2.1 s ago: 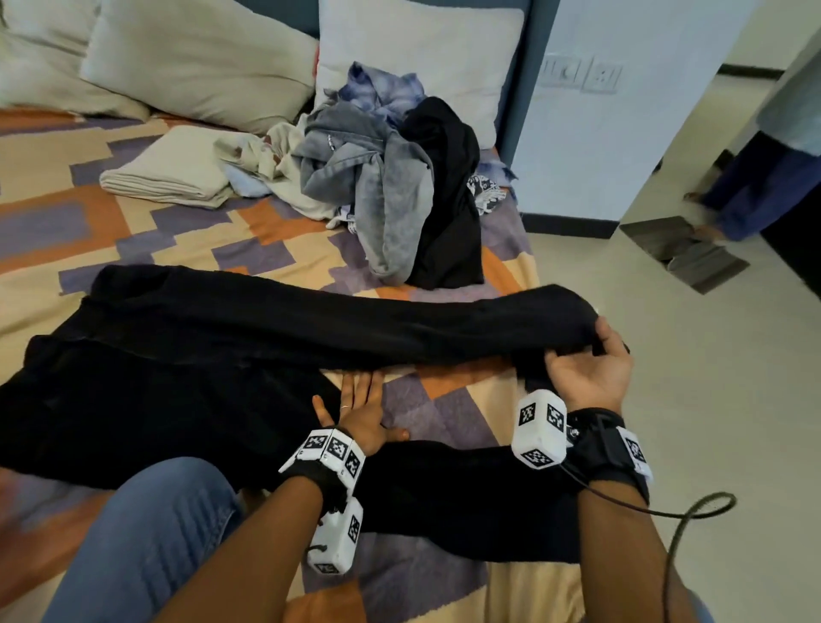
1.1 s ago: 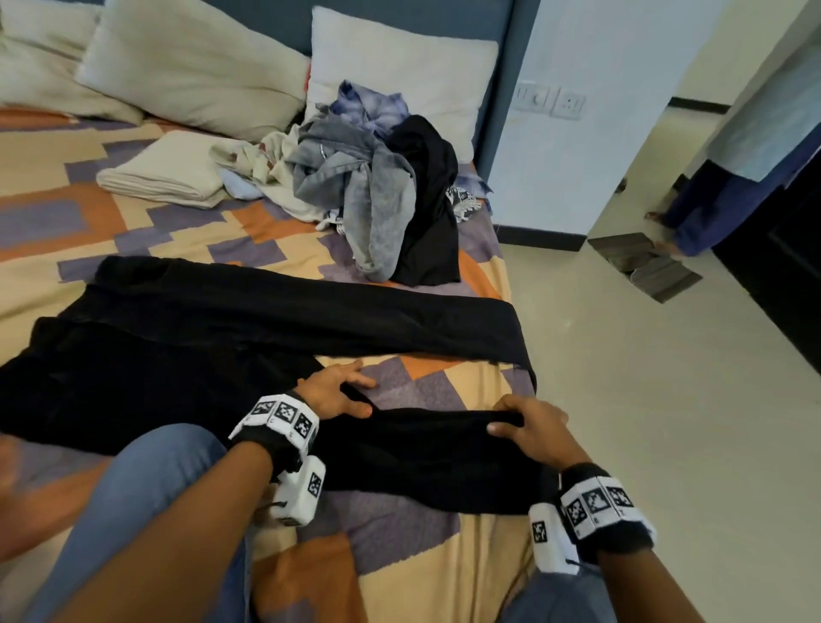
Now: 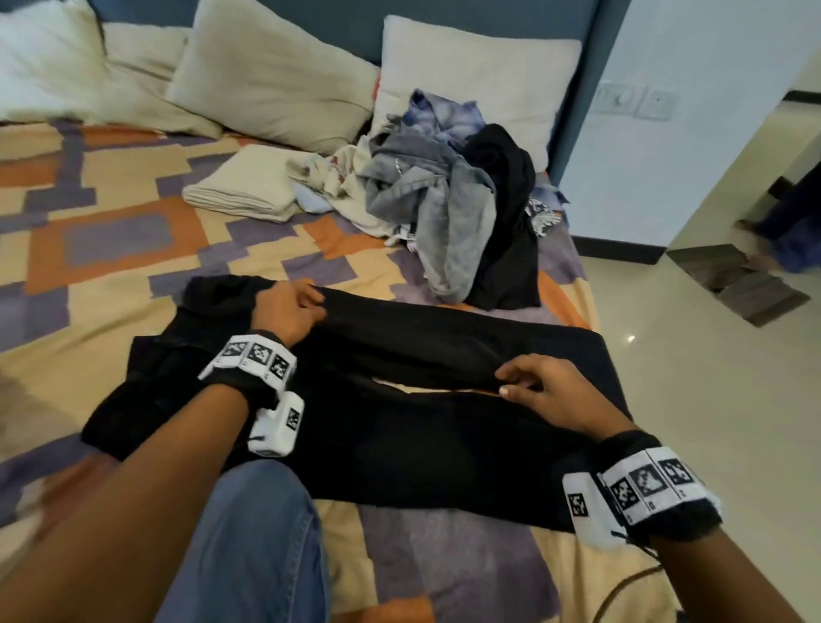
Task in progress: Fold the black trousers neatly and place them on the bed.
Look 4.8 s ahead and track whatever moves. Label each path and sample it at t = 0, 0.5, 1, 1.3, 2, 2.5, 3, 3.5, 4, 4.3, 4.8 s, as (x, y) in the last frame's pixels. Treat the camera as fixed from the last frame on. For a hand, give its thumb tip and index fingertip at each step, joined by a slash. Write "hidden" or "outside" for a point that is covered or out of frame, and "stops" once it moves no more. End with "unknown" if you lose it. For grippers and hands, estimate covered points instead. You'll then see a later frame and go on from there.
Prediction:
black trousers: (340, 379) (342, 371) (333, 360) (329, 359) (331, 359) (328, 374) (374, 419) (385, 423) (380, 425) (378, 363) (380, 407)
left hand: (323, 314)/(322, 306) (231, 289)/(208, 298) (211, 251)/(207, 249) (239, 276)/(222, 240) (237, 259)/(248, 247) (172, 303)/(210, 281) (138, 416)/(130, 407) (167, 384)/(160, 414) (169, 347)/(156, 354) (177, 195)/(166, 178) (152, 394)/(134, 389)
right hand: (501, 394)/(496, 379) (445, 333)/(446, 307) (476, 281)/(485, 278) (482, 278)/(486, 275) (522, 291)/(526, 288) (527, 325)/(517, 310) (518, 488)/(499, 465) (473, 533)/(473, 471) (464, 527)/(463, 457) (487, 500)/(493, 445) (470, 485)/(448, 439)

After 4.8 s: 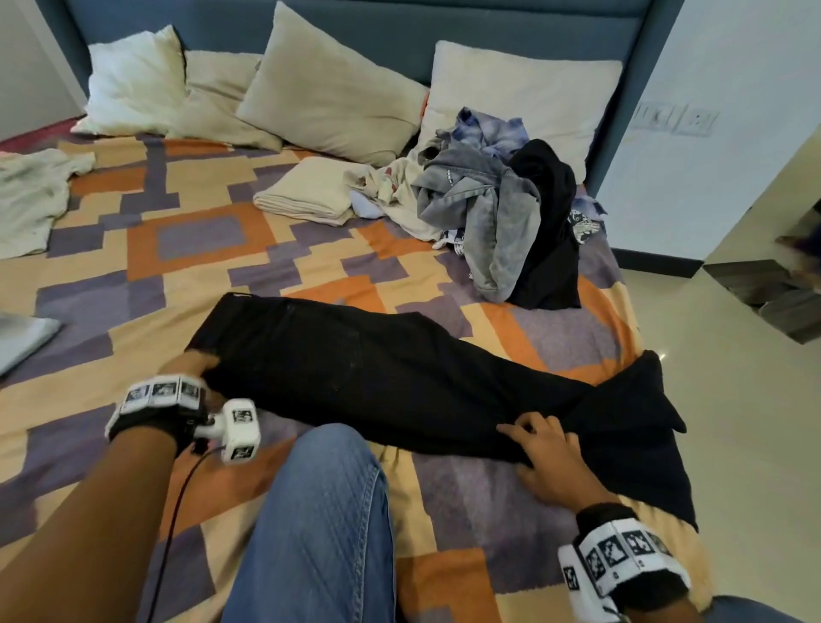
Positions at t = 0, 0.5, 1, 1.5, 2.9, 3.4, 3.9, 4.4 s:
black trousers: (436, 385) (411, 373) (415, 380) (430, 384) (419, 386) (419, 386) (418, 385) (424, 388)
left hand: (245, 363)/(226, 360) (511, 394)/(509, 398) (510, 433)/(500, 411) (524, 452)/(502, 390) (500, 457)/(535, 419) (499, 455)/(535, 422) (506, 473)/(548, 435) (515, 484)/(546, 444)
right hand: (516, 459)/(496, 418) (636, 410)/(632, 408) (601, 374)/(606, 386) (732, 431)/(706, 438) (729, 512)/(702, 503) (763, 513)/(755, 519) (650, 496)/(649, 495) (703, 444)/(668, 447)

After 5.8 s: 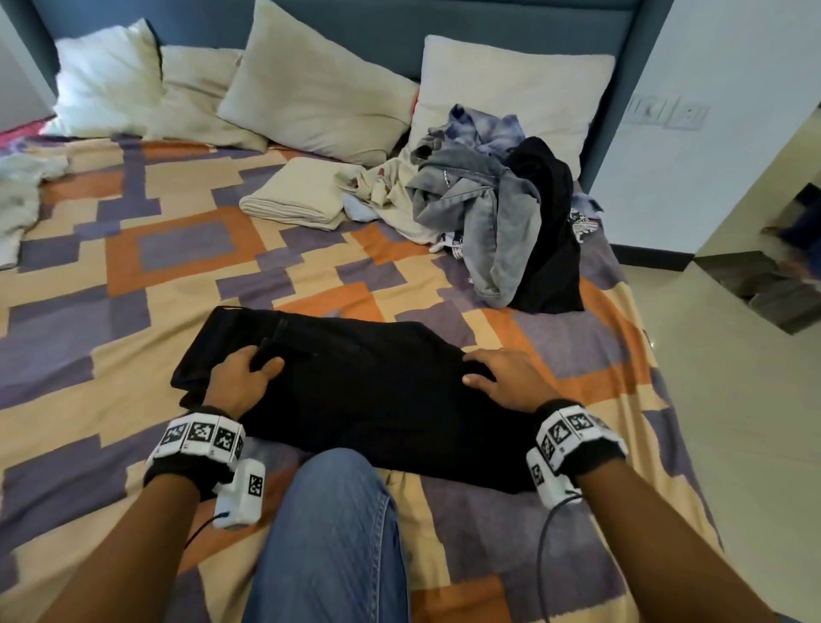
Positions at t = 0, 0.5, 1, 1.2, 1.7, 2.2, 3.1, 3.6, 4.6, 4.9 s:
black trousers: (372, 392) (376, 395) (366, 387) (351, 390) (352, 390) (354, 393) (536, 409) (524, 402) (530, 404) (538, 404)
left hand: (278, 361)/(268, 363) (277, 352)/(265, 343) (235, 295)/(227, 286) (215, 310)/(205, 303) (220, 323)/(212, 312) (228, 350)/(212, 379) (416, 368)/(392, 357) (529, 425)/(513, 382) (443, 364)/(417, 348) (412, 366)/(363, 371)
right hand: (464, 376)/(464, 357) (482, 400)/(508, 392) (487, 358)/(504, 378) (462, 358)/(478, 376) (473, 382)/(494, 363) (476, 389)/(481, 395) (661, 409)/(684, 401) (612, 428)/(632, 388) (576, 427)/(633, 417) (462, 392)/(499, 373)

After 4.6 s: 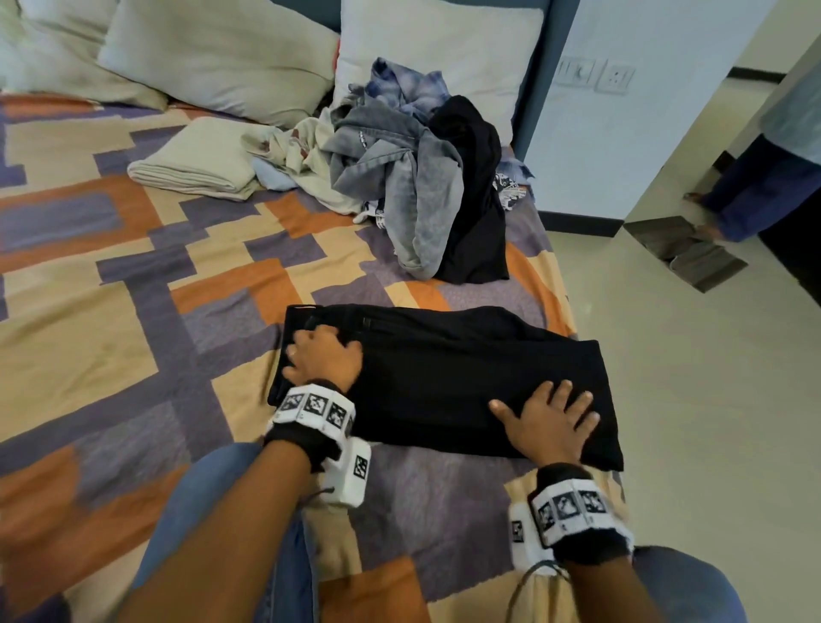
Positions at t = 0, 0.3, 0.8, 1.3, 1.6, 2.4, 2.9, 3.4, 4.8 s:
black trousers: (449, 379) (458, 378) (469, 372) (539, 374) (528, 381) (530, 383) (459, 359) (453, 370) (460, 395)
left hand: (357, 344)/(332, 328) (327, 347)/(276, 356) (376, 323)/(348, 323) (558, 378)/(541, 351) (560, 494)/(547, 408) (483, 348)/(469, 349) (394, 377)/(396, 378) (369, 400)/(361, 396) (337, 406)/(334, 429)
right hand: (494, 399)/(549, 384) (377, 372)/(421, 349) (410, 350)/(417, 348) (602, 358)/(576, 357) (585, 403)/(584, 383) (599, 408)/(605, 417) (521, 293)/(526, 282) (515, 424)/(520, 422) (568, 439)/(569, 449)

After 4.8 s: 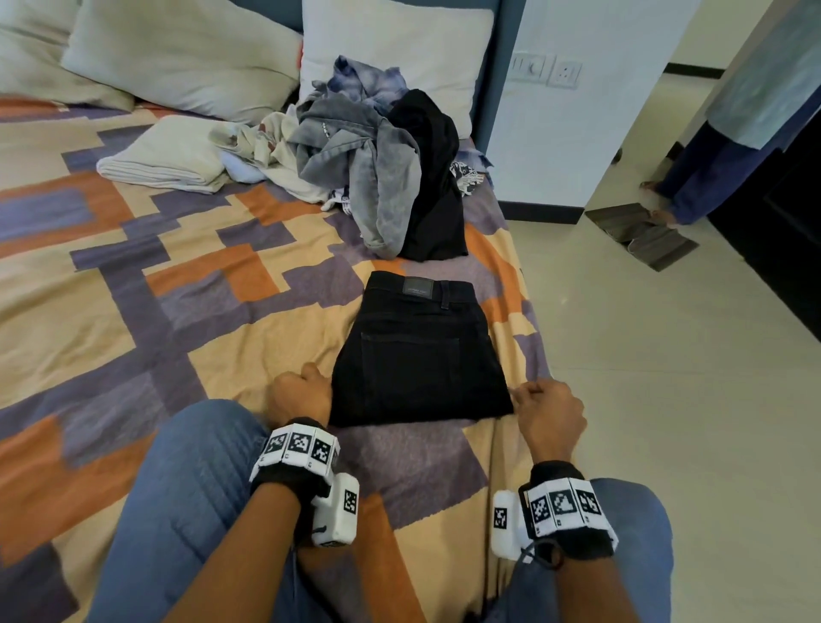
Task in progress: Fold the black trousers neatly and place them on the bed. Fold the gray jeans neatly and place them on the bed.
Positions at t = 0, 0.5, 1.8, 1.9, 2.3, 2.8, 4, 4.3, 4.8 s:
black trousers: (419, 353) (414, 354) (440, 370) (441, 377) (397, 294) (240, 196) (172, 137) stops
left hand: (306, 366)/(305, 391) (383, 264)/(378, 296) (407, 373)/(407, 375) (424, 383)/(411, 378) (342, 285)/(354, 280) (210, 201)/(222, 201) (214, 189)/(165, 184) (277, 204)/(280, 200) (334, 202)/(334, 188)
right hand: (515, 383)/(517, 393) (455, 287)/(465, 303) (550, 372)/(512, 364) (490, 378)/(472, 374) (433, 298)/(426, 282) (272, 189)/(273, 178) (246, 164)/(236, 157) (352, 146)/(349, 144) (393, 180)/(409, 188)

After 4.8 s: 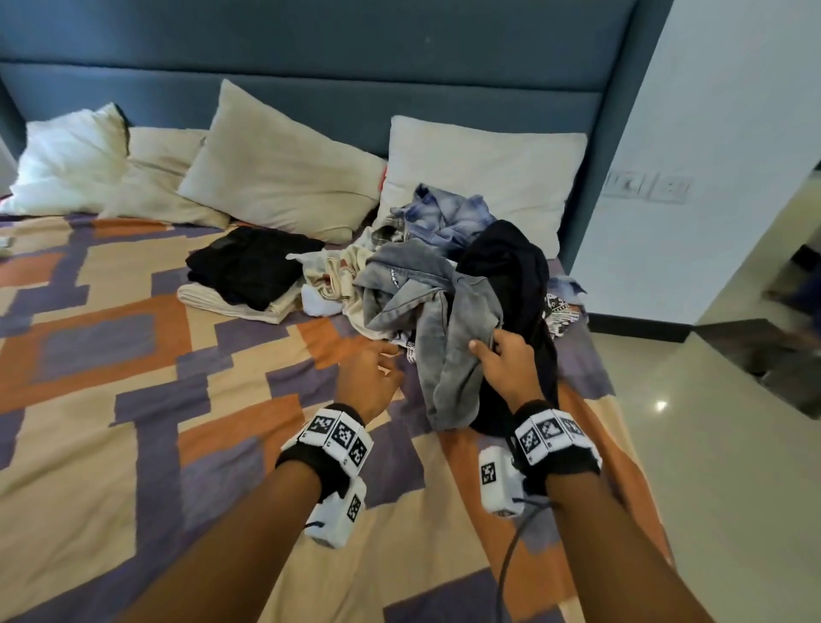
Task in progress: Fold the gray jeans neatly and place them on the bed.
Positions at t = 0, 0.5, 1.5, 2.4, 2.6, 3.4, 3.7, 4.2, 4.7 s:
gray jeans: (436, 315) (451, 457) (415, 594) outside outside outside outside outside (330, 539)
left hand: (398, 372)/(400, 353) (458, 534)/(448, 520) outside (326, 591)/(388, 559) outside/(381, 597) outside outside/(122, 540) outside/(288, 611) outside
right hand: (473, 343)/(493, 358) outside outside outside outside outside outside outside (550, 564)/(517, 557)

